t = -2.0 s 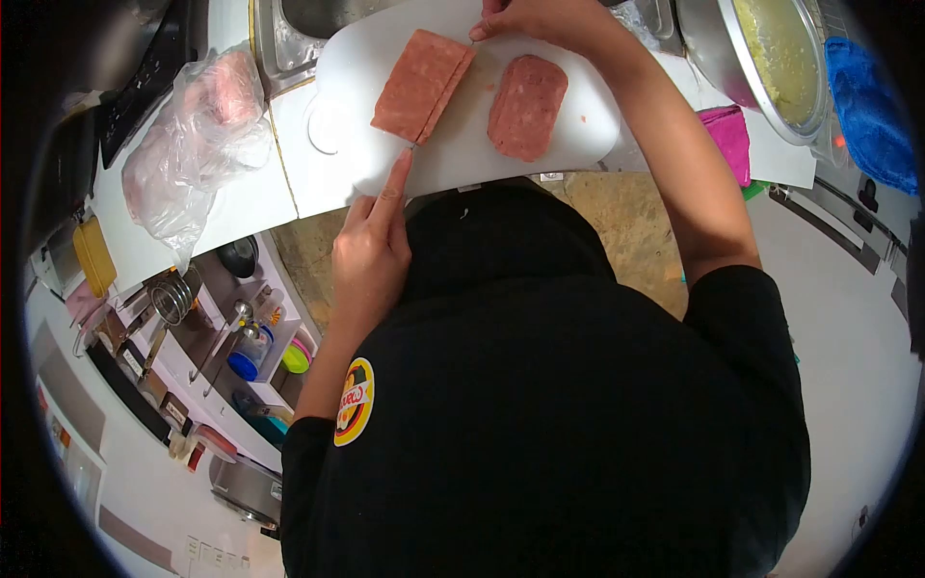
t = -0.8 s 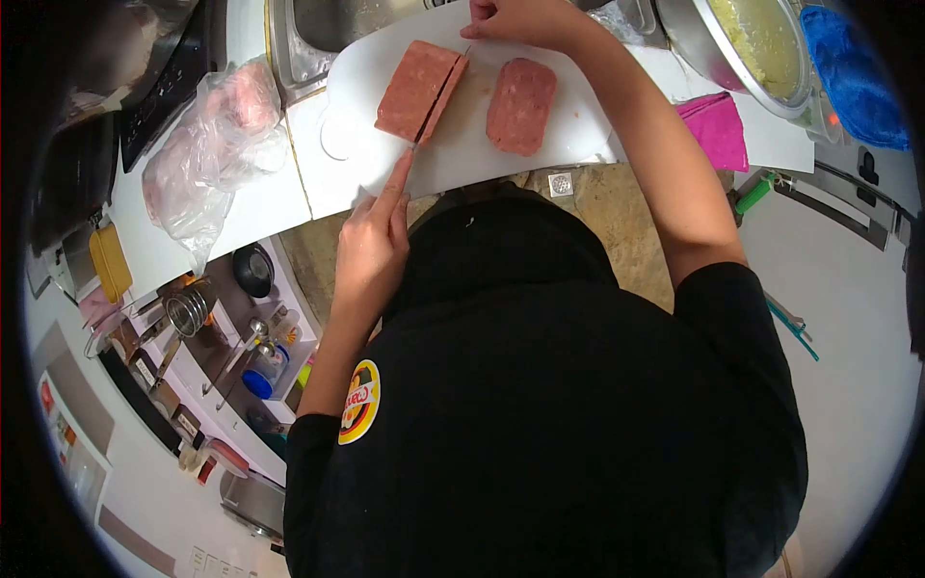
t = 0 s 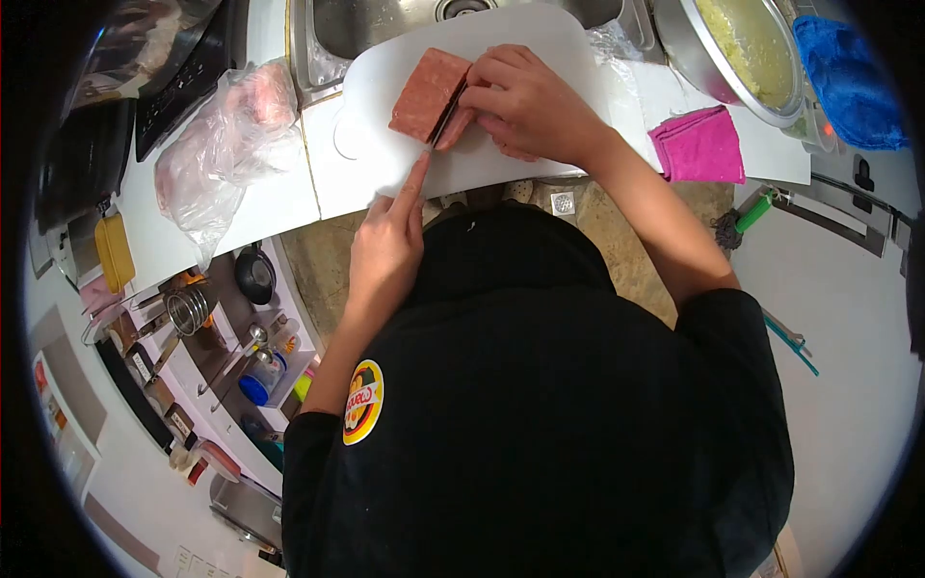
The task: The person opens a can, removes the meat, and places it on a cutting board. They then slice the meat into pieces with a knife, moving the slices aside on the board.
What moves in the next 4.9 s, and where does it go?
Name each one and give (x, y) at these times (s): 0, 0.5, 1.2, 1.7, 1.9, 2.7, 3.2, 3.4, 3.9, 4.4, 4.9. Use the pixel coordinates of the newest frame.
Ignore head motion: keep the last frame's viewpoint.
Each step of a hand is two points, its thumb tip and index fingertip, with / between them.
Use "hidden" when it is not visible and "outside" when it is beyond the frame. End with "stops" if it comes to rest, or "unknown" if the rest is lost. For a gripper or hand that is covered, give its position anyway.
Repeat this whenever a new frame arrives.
steel kitchen knife: (435, 137) (425, 148) (419, 167) (436, 147) (422, 141) (403, 130) (393, 123) (389, 121) (400, 136) (398, 137) (423, 115)
stack of luncheon meat slices: (517, 133) (517, 133) (517, 133) (517, 133) (517, 133) (522, 121) (523, 103) (547, 54) (548, 58) (550, 65) (560, 67)
luncheon meat slice: (458, 120) (459, 122) (502, 110) (524, 112) (521, 113) hidden hidden hidden hidden hidden hidden
left hand: (417, 205)/(423, 154) (406, 211)/(409, 163) (398, 237)/(401, 191) (408, 227)/(411, 178) (400, 218)/(398, 168) (391, 208)/(381, 156) (380, 200)/(368, 149) (376, 203)/(365, 148) (391, 212)/(381, 155) (389, 214)/(379, 157) (390, 204)/(396, 148)
right hand: (488, 117)/(465, 102) (489, 115)/(470, 107) (536, 111)/(516, 102) (563, 116)/(543, 105) (559, 117)/(536, 110) (548, 126)/(506, 114) (548, 122)/(535, 90) (546, 81)/(577, 65) (545, 85)/(563, 54) (522, 63)/(542, 12) (468, 43)/(454, 30)

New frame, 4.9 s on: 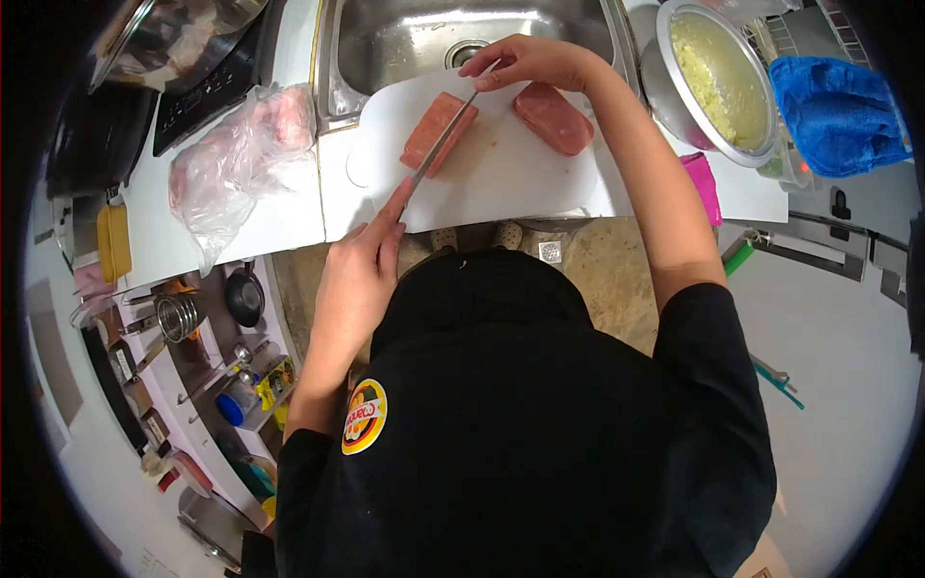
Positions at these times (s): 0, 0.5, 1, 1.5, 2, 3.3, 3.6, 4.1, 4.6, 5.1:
steel kitchen knife: (432, 153) (433, 153) (433, 157) (433, 160) (433, 165) (426, 177) stops
left hand: (397, 230)/(407, 180) (399, 226)/(408, 179) (399, 227)/(409, 180) (402, 232)/(413, 180) (400, 232)/(412, 184) (395, 232)/(391, 195) (398, 231)/(384, 229) stops
right hand: (476, 92)/(464, 79) (481, 91)/(469, 78) (485, 91)/(474, 77) (482, 96)/(472, 79) (483, 100)/(471, 82) (484, 102)/(477, 85) (484, 101)/(478, 86) (484, 101)/(483, 87) stops

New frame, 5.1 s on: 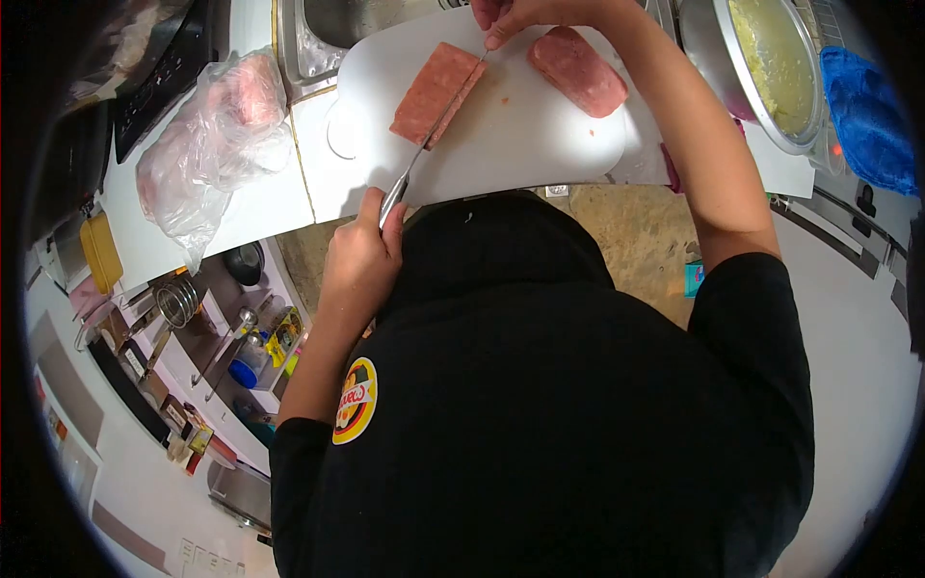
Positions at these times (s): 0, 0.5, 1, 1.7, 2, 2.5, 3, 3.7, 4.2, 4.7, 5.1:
steel kitchen knife: (423, 146) (423, 147) (424, 144) (422, 136) (419, 143) (386, 156) (405, 158) (426, 149) (434, 160) (502, 120) (421, 141)
luncheon meat slice: (458, 103) (458, 103) (458, 103) (458, 103) (463, 115) (457, 117) (502, 114) (483, 110) (486, 111) (589, 61) (576, 61)
left hand: (400, 207)/(383, 203) (403, 204)/(386, 198) (405, 199)/(385, 196) (399, 190)/(381, 193) (397, 207)/(376, 210) (368, 234)/(362, 240) (378, 244)/(370, 247) (406, 230)/(408, 175) (406, 237)/(405, 191) (470, 190)/(483, 130) (396, 223)/(395, 161)
right hand: (493, 49)/(494, 32) (496, 51)/(496, 32) (494, 50)/(499, 29) (487, 47)/(485, 10) (477, 118)/(502, 72) (463, 111)/(486, 73) (515, 121)/(527, 78) (497, 113)/(512, 72) (497, 116)/(512, 71) (605, 57)/(584, 29) (562, 23)/outside

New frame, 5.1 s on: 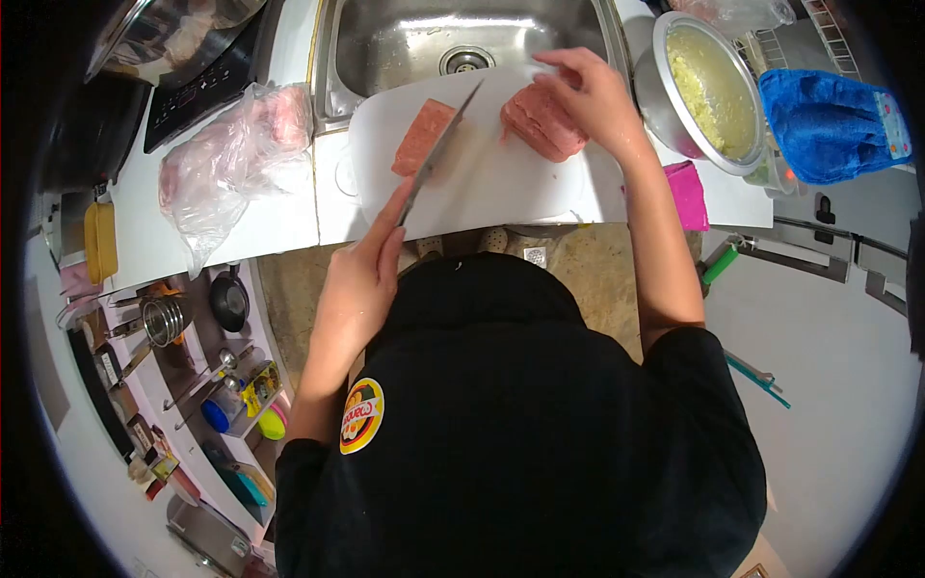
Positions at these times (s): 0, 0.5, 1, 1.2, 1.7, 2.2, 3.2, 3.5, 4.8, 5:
steel kitchen knife: (428, 163) (418, 162) (412, 166) (411, 168) (412, 171) stops
left hand: (400, 230)/(407, 177) (389, 240)/(394, 191) (390, 238)/(392, 189) (390, 238)/(392, 190) (391, 240)/(395, 191) (392, 240)/(397, 192) stops
right hand: (536, 83)/(534, 59) (450, 98)/(446, 80) (456, 101)/(452, 78) (457, 100)/(453, 82) (462, 103)/(463, 89) (462, 105)/(464, 85) (462, 109)/(463, 87) (463, 109)/(465, 87) (429, 99)/(454, 73) (432, 149)/(468, 126)

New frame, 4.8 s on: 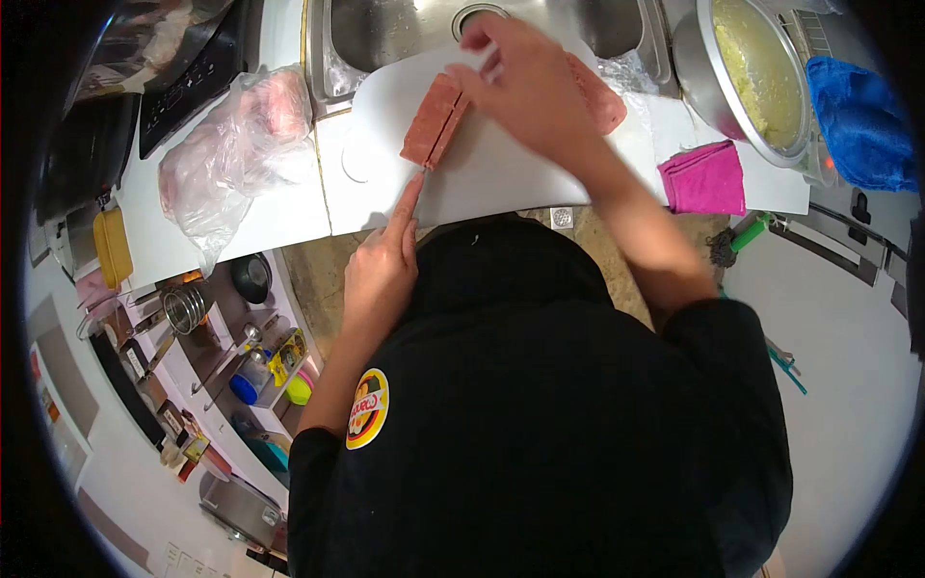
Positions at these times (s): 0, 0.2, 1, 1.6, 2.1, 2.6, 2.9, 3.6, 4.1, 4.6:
steel kitchen knife: (429, 160) (430, 160) (433, 164) (440, 158) (439, 195) (423, 164) (419, 165) stops
luncheon meat slice: (451, 127) (455, 124) (459, 132) (471, 136) (580, 89) stops
left hand: (412, 227)/(413, 176) (413, 228)/(414, 176) (416, 234)/(416, 183) (425, 227)/(423, 176) (416, 265)/(418, 219) (403, 247)/(397, 199) (397, 243)/(394, 193) (405, 241)/(400, 187) stops
right hand: (436, 78)/(465, 44) (445, 132)/(486, 102) (441, 142)/(476, 96) (475, 140)/(493, 94) (597, 91)/(588, 43) (590, 80)/(585, 47) (475, 60)/(474, 39) (455, 68)/(450, 60) (457, 62)/(452, 55) (461, 65)/(453, 50)

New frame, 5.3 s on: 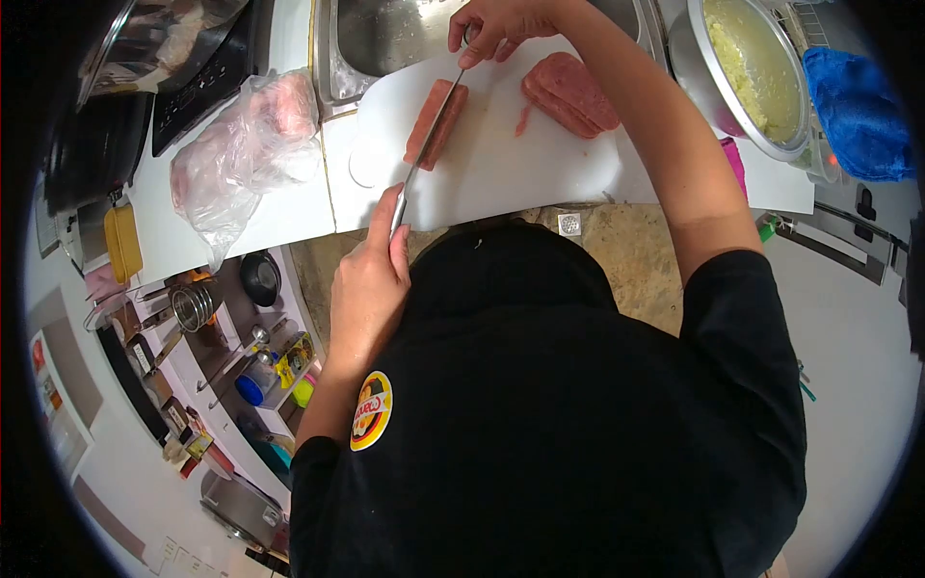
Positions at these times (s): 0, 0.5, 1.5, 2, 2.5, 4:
left hand: (402, 231)/(394, 189) (404, 230)/(394, 190) (405, 228)/(394, 191) (408, 226)/(396, 190) (409, 227)/(397, 191) (412, 227)/(395, 217)

